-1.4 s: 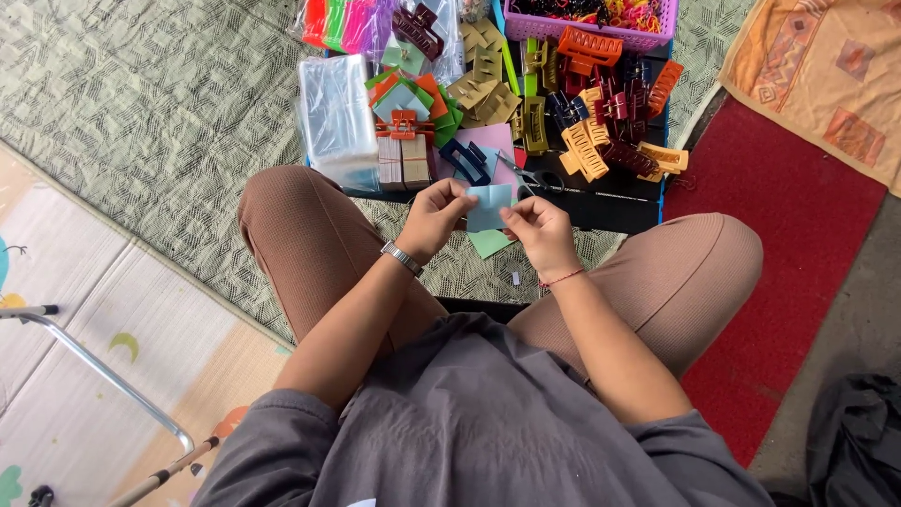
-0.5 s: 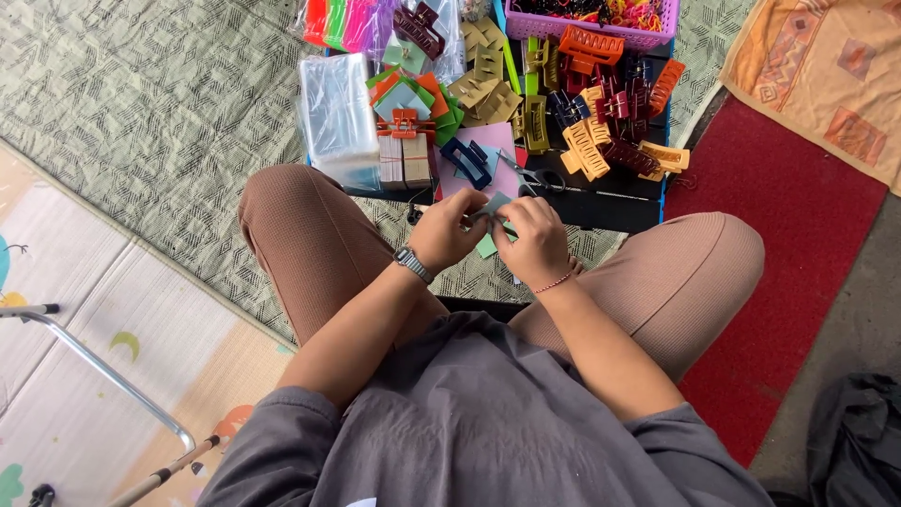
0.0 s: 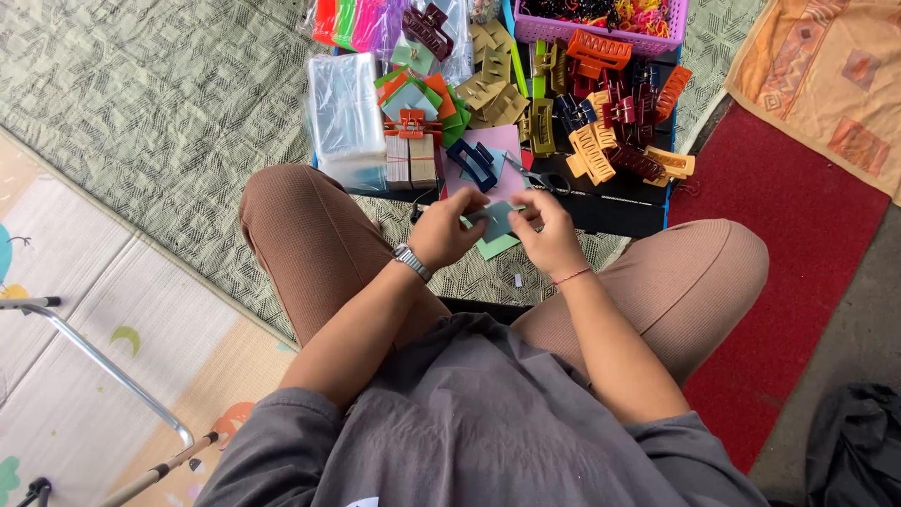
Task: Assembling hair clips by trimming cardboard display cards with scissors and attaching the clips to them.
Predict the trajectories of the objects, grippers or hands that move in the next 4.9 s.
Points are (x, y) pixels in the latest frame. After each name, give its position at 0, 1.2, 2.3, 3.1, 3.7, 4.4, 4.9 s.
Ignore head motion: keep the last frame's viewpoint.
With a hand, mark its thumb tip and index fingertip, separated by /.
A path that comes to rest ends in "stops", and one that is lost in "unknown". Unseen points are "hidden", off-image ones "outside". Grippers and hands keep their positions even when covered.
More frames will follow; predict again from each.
light blue card: (493, 221) (415, 100) stops
light blue card: (491, 162) (491, 162) (491, 162) (490, 159) (513, 160) (498, 205) (496, 212)
left hand: (482, 225)/(483, 202) (445, 187)/(418, 136) (471, 219)/(486, 170) (471, 214)/(473, 185) (476, 216)/(478, 173) (485, 207)/(482, 191) (470, 203)/(487, 197)
right hand: (509, 217)/(510, 202) (424, 93)/(420, 84) (510, 193)/(509, 187) (499, 180)/(494, 158) (542, 159)/(540, 140) (507, 209)/(509, 204) (520, 208)/(506, 198)

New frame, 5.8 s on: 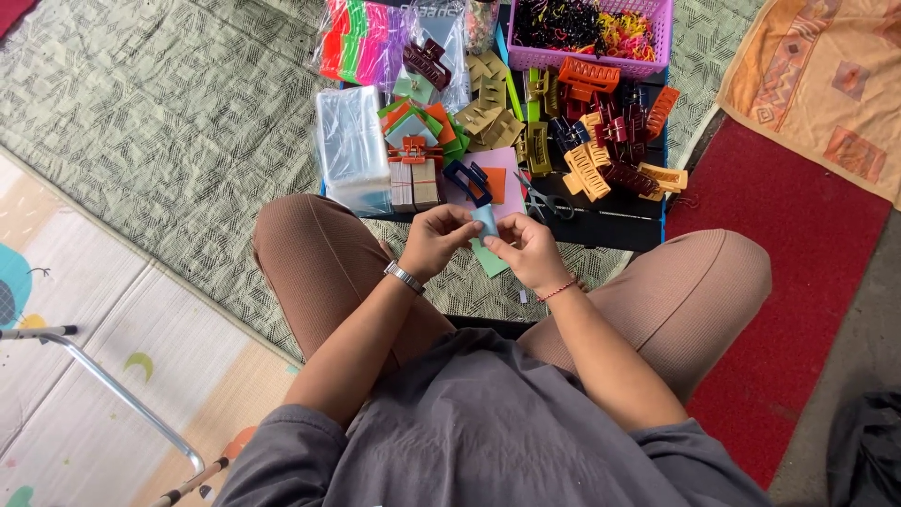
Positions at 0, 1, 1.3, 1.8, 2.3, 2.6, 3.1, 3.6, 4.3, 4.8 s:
light blue card: (484, 221) (488, 231) (488, 233) (488, 228) (482, 217) (480, 219) (462, 234) (477, 214) (476, 205) (468, 199)
left hand: (479, 225)/(474, 220) (483, 236)/(479, 228) (483, 238)/(479, 229) (482, 231)/(473, 208) (475, 218)/(464, 203) (479, 224)/(463, 195) (466, 211)/(436, 178) (481, 230)/(474, 229) (466, 213)/(463, 214) (455, 203)/(456, 207)
right hand: (484, 242)/(490, 231) (495, 223)/(495, 226) (498, 220)/(498, 221) (495, 226)/(496, 228) (487, 233)/(490, 234) (486, 237)/(488, 240) (475, 246)/(476, 247) (479, 239)/(480, 236) (543, 230)/(561, 218) (516, 222)/(522, 207)

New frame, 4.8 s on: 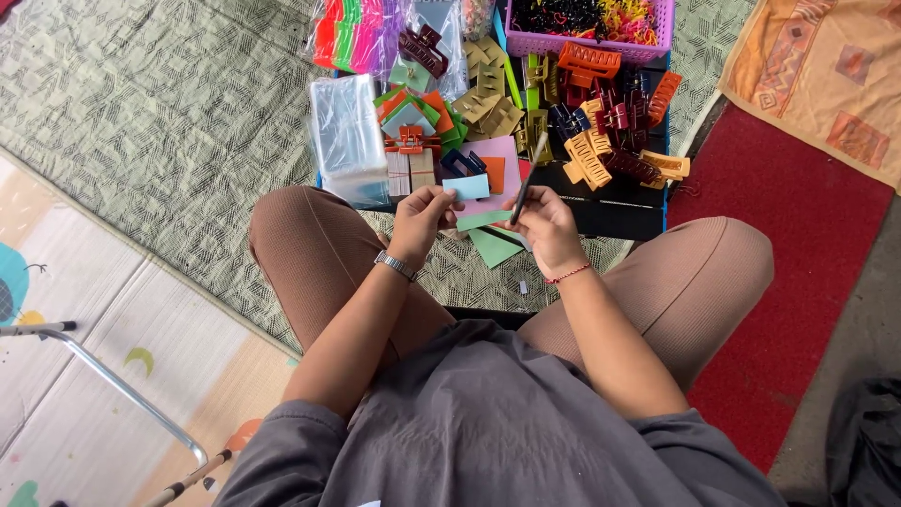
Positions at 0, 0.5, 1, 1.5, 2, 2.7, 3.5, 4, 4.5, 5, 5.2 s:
light blue card: (466, 187) (486, 206) (471, 190) (443, 166) (450, 171) stops
black-handled scissors: (527, 186) (545, 201) (525, 190) (481, 221) (471, 229) (473, 230) (471, 230) (471, 232) (467, 236) (471, 230) (471, 230)
left hand: (452, 192)/(453, 196) (478, 211)/(475, 217) (465, 202)/(461, 214) (438, 181)/(436, 194) (445, 184)/(441, 198) (451, 190)/(449, 202) (451, 189)/(448, 200) (452, 190)/(447, 201) (444, 187)/(440, 200) stops
right hand: (515, 211)/(520, 195) (502, 210)/(526, 205) (519, 204)/(513, 192) (472, 247)/(472, 227) (462, 245)/(472, 250) (462, 244)/(470, 247) stops

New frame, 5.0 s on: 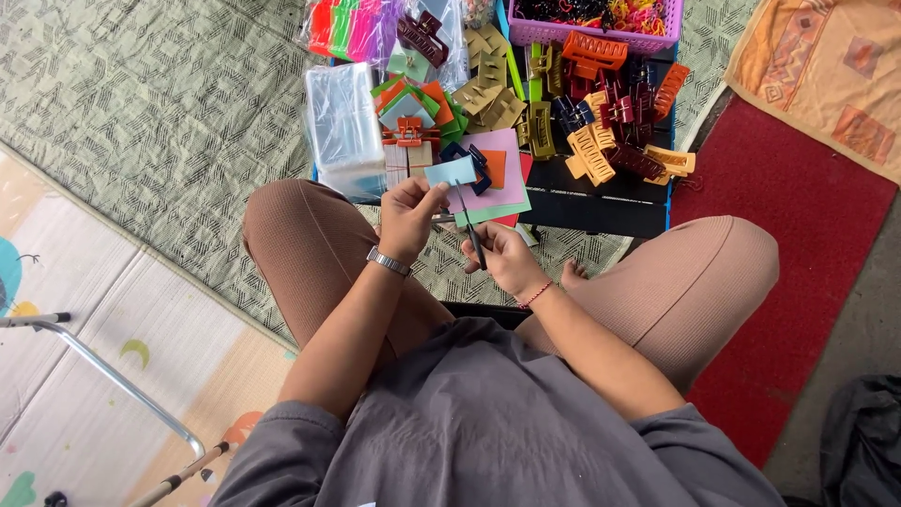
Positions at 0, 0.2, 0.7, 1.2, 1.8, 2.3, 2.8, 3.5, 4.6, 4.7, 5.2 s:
light blue card: (450, 173) (451, 173) (451, 170) (451, 172) (435, 162) (448, 177) (483, 235) (482, 224) (480, 219) (480, 213) (486, 209)
black-handled scissors: (470, 228) (471, 228) (469, 226) (470, 228) (494, 222) (539, 164) (533, 175) stops
left hand: (443, 187)/(437, 198) (444, 187)/(438, 198) (444, 184)/(438, 198) (444, 186)/(438, 198) (430, 175)/(426, 191) (455, 190)/(439, 194) (472, 245)/(470, 222) (482, 237)/(477, 228) (472, 210)/(470, 213) (476, 207)/(472, 205) (482, 228)/(479, 207)
right hand: (459, 241)/(464, 247) (458, 242)/(463, 246) (459, 239)/(466, 245) (460, 240)/(467, 247) (483, 231)/(486, 213) (543, 186)/(553, 183) (495, 230)/(485, 221) (479, 240)/(485, 237) (487, 221)/(486, 217) stops

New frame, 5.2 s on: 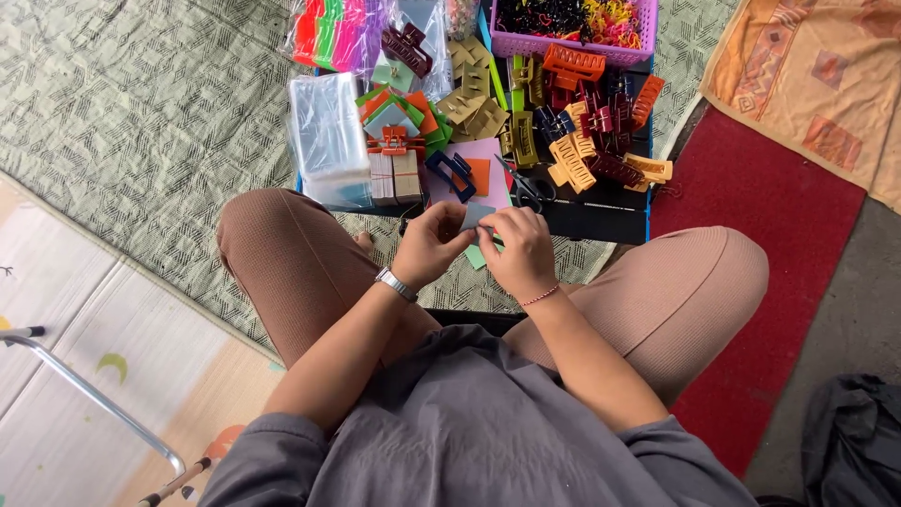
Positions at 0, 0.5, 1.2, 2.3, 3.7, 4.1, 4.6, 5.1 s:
light blue card: (477, 215) (474, 215) (458, 194) (378, 110) stops
orange card: (477, 176) (477, 176) (477, 176) (477, 176) (463, 162) (468, 145) (485, 226) (480, 200)
left hand: (473, 236)/(470, 214) (467, 230)/(466, 208) (449, 208)/(434, 174) (422, 189)/(389, 146) (456, 230)/(454, 187) (457, 231)/(456, 186) (470, 222)/(471, 215) (466, 209)/(464, 203)
right hand: (480, 227)/(482, 225) (476, 227)/(477, 226) (480, 186)/(473, 177) (397, 105)/(390, 101) (472, 162)/(478, 155) (482, 144)/(486, 143) (495, 225)/(512, 220) (492, 213)/(493, 200)

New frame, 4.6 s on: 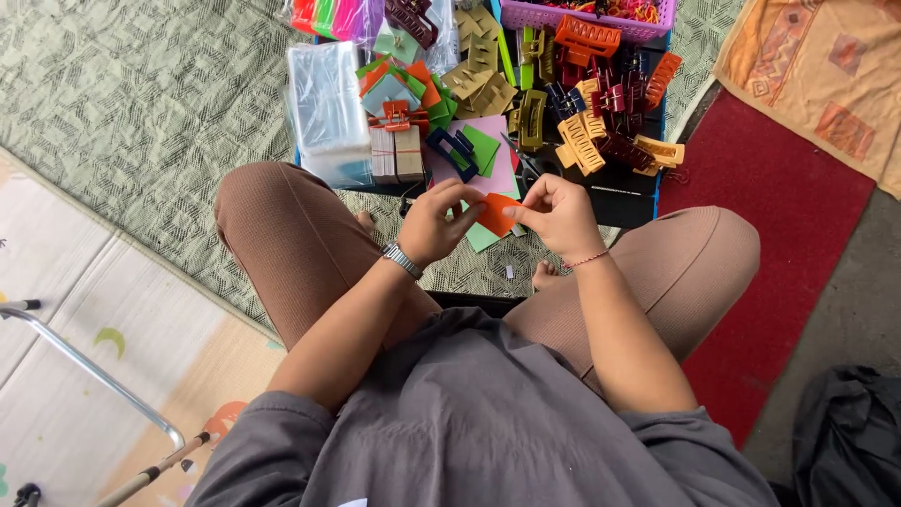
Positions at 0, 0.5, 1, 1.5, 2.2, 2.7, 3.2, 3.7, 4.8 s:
orange card: (498, 213) (494, 185) (495, 195) (496, 201) (502, 208) (496, 205) (496, 199) (485, 191) (464, 163)
black-handled scissors: (522, 161) (522, 161) (522, 161) (522, 161) (522, 161) (522, 161) (522, 161) (522, 161) (521, 195)
left hand: (482, 209)/(483, 201) (478, 194)/(476, 188) (482, 197)/(469, 169) (484, 201)/(478, 186) (483, 209)/(491, 197) (484, 213)/(476, 168) (484, 206)/(460, 169) (469, 200)/(455, 172) (454, 176)/(439, 173)
right hand: (508, 212)/(525, 208) (506, 200)/(507, 186) (511, 198)/(526, 188) (508, 200)/(513, 188) (493, 216)/(503, 186) (497, 213)/(512, 182) (503, 208)/(524, 188) (507, 205)/(533, 170) (511, 206)/(510, 184)

